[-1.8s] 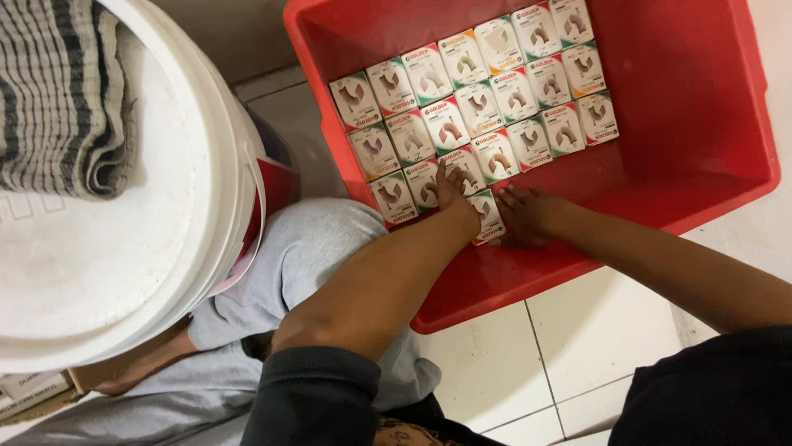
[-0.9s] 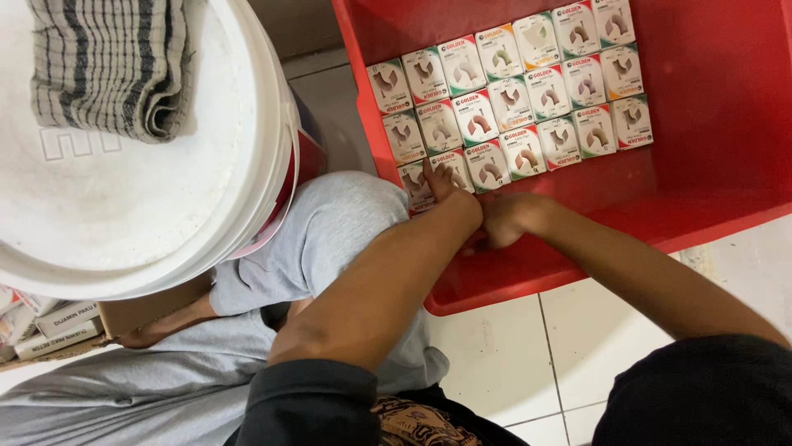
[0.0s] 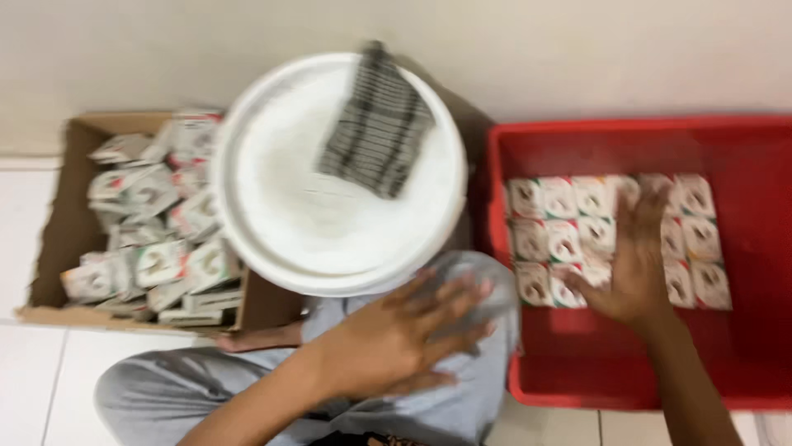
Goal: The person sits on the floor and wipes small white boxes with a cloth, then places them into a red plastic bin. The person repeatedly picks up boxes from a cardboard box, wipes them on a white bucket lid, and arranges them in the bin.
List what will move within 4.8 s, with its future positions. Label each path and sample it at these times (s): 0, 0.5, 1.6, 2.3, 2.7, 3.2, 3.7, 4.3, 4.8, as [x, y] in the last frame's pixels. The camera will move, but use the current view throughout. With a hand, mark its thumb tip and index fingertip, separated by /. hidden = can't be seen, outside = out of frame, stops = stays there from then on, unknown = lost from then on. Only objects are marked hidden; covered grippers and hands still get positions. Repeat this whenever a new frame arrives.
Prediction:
small white cable clip box: [150, 192] [150, 192] [150, 192] [142, 190] [140, 188] [64, 187] [307, 180] [323, 185] [336, 190]
gray checked cloth: [375, 126] [375, 126] [375, 126] [375, 126] [375, 126] [375, 126] [375, 126] [374, 96] [333, 129]
left hand: [456, 380]/[493, 325] [157, 302]/[128, 242] [124, 226]/[96, 176] [117, 223]/[53, 167] [125, 222]/[52, 169] [36, 245]/outside [242, 245]/[225, 124] [272, 240]/[280, 116] [310, 232]/[309, 148]
right hand: [557, 275]/[626, 192] [235, 368]/[204, 296] [142, 219]/[96, 151] [128, 213]/[100, 152] [123, 211]/[88, 152] [13, 238]/outside [270, 230]/[283, 145] [383, 129]/[373, 112] [296, 183]/[284, 156]

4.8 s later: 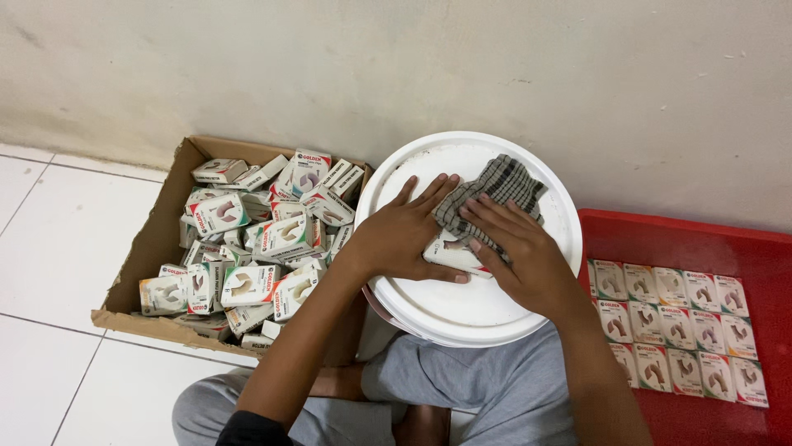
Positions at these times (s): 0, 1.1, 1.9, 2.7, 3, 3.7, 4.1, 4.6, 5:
left hand: [464, 288]/[457, 212] [466, 286]/[459, 188] stops
right hand: [472, 243]/[460, 218] [467, 253]/[457, 226] [447, 286]/[442, 240] [447, 280]/[457, 219] [441, 306]/[436, 247] [440, 298]/[443, 240] [442, 301]/[440, 239] [446, 293]/[454, 222] [444, 296]/[452, 225]

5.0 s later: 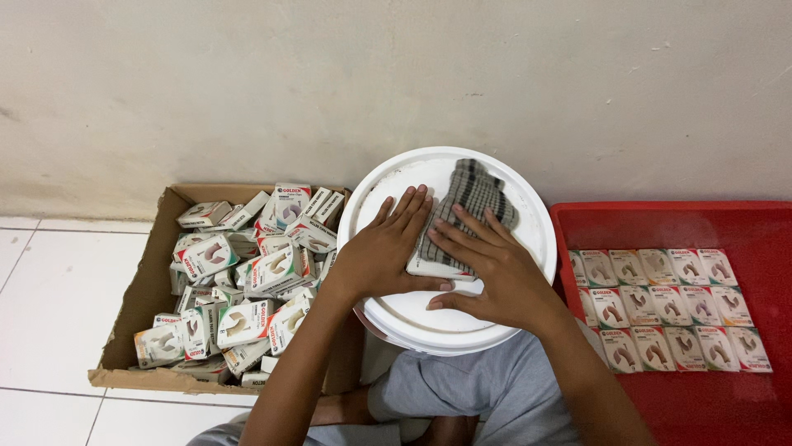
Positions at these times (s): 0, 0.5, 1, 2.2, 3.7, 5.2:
gray checked cloth: [470, 208] [458, 220] [456, 222] [456, 225] [478, 206] [459, 218]
right hand: [429, 306]/[427, 237] [428, 311]/[420, 255] [429, 318]/[420, 264] [429, 321]/[421, 265] [439, 278]/[433, 231] [443, 276]/[423, 255]

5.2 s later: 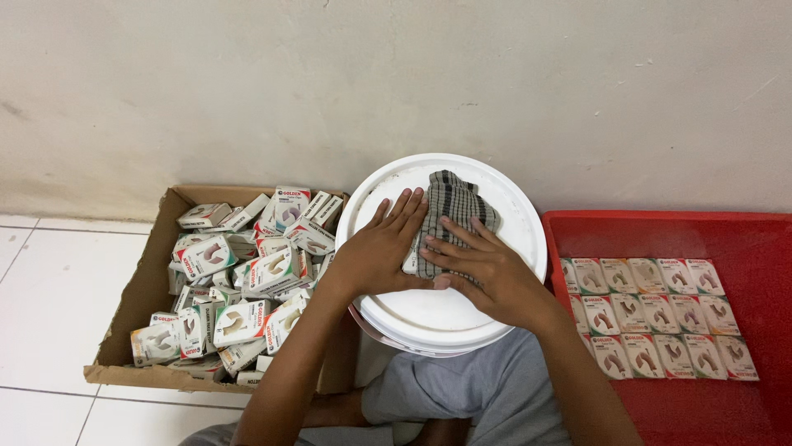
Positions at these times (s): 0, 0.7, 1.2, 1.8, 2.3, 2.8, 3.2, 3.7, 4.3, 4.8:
small white cable clip box: [428, 258] [422, 249] [423, 247] [416, 245] [419, 246] [410, 247] [408, 244] [580, 212] [717, 250] [643, 291]
gray checked cloth: [454, 217] [475, 215] [476, 207] [457, 216] [480, 199] [491, 207] stops
left hand: [440, 290]/[427, 204] [435, 293]/[416, 202] [426, 290]/[413, 197] [430, 286]/[412, 197] [432, 289]/[408, 205] [421, 296]/[383, 207] [422, 291]/[381, 201] [580, 272]/[548, 145] [710, 295]/[692, 205] [643, 323]/[619, 262]
right hand: [438, 275]/[420, 255] [464, 266]/[450, 254] [440, 261]/[421, 238] [432, 282]/[407, 262] [456, 243]/[439, 216] [415, 294]/[426, 211] [411, 284]/[426, 202] [576, 273]/[631, 167] [713, 286]/[768, 226] [646, 318]/[666, 276]

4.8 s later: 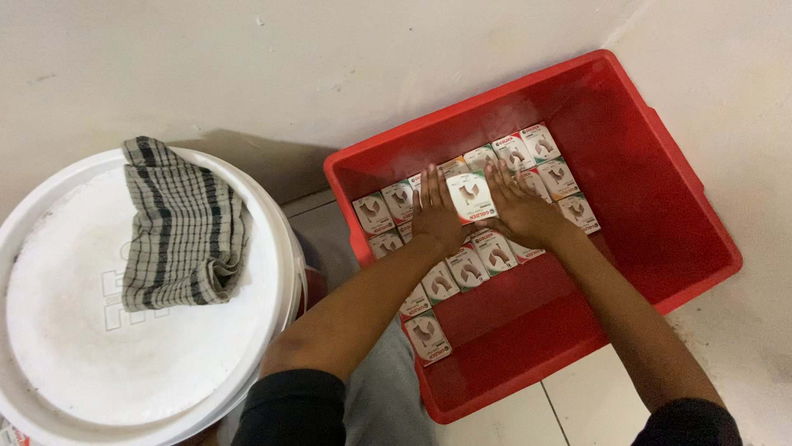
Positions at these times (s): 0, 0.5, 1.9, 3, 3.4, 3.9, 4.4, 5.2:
small white cable clip box: [470, 197] [436, 202] hidden hidden hidden hidden hidden hidden
left hand: [479, 229]/[441, 173] [449, 226]/[410, 189] [434, 245]/[379, 155] [110, 323]/[71, 259] stops
right hand: [477, 226]/[488, 172] [445, 225]/[448, 181] [404, 227]/[393, 162] [106, 333]/[98, 266] [108, 330]/[100, 267] [104, 333]/[97, 270] [113, 328]/[101, 269] [116, 326]/[102, 268]

